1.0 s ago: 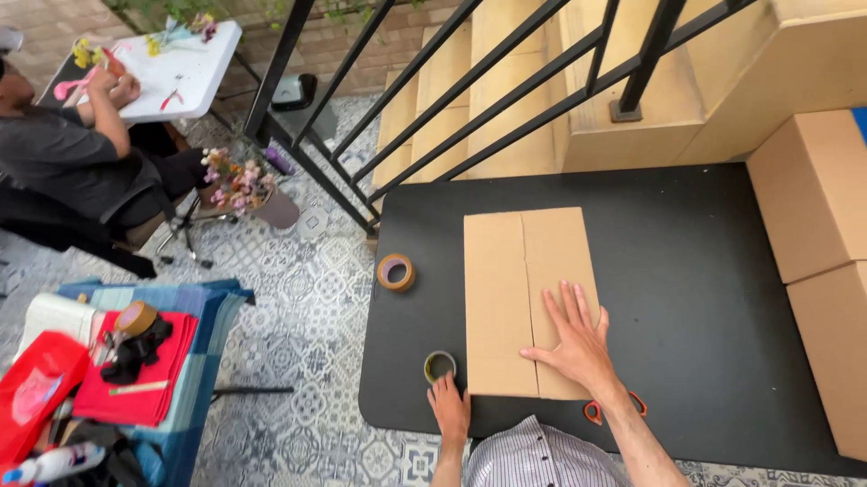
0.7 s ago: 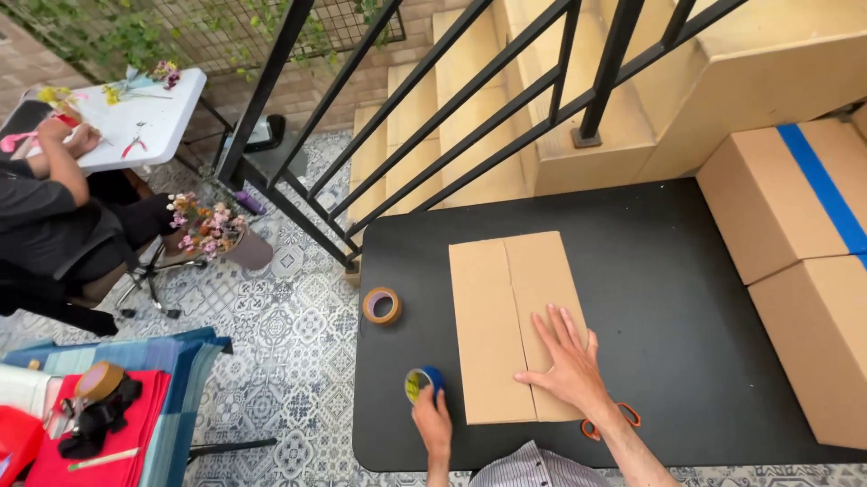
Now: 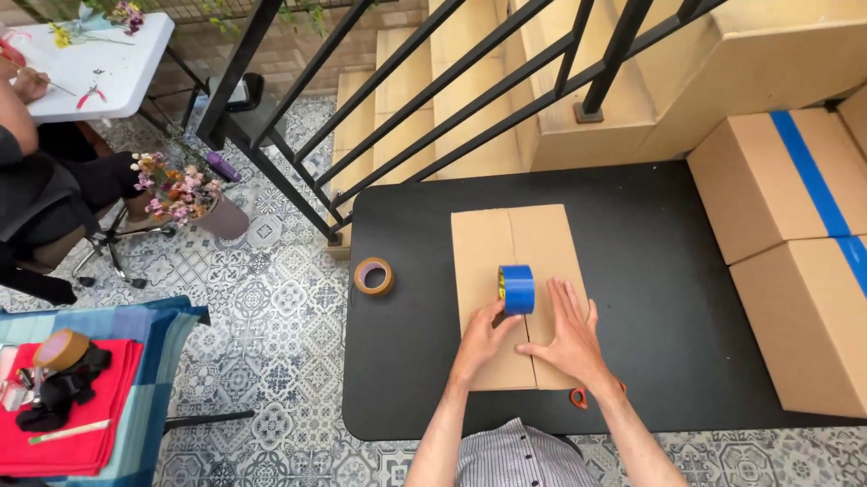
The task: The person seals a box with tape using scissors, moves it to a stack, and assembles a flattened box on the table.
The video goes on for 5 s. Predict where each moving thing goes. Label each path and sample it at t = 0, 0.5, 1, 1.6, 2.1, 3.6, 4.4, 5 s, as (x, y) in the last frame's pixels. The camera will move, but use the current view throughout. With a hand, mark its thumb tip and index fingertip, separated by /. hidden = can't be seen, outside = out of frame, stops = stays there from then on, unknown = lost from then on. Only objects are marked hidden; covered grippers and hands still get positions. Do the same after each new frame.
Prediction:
right hand: (513, 346)/(548, 282) (528, 307)/(529, 293) (535, 301)/(533, 287) (537, 309)/(539, 291) (521, 307)/(518, 298) (527, 305)/(529, 307) (531, 302)/(520, 290) (542, 310)/(529, 303)

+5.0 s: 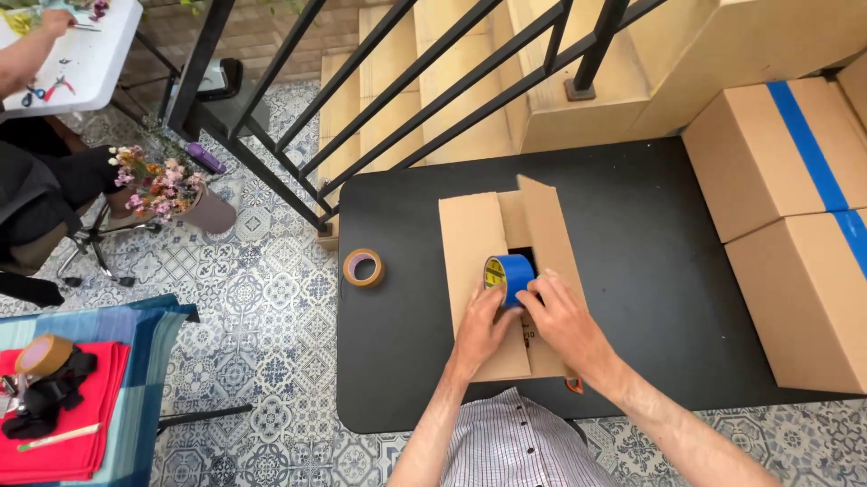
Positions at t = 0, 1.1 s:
left hand: (522, 308)/(519, 296) (546, 301)/(534, 279)

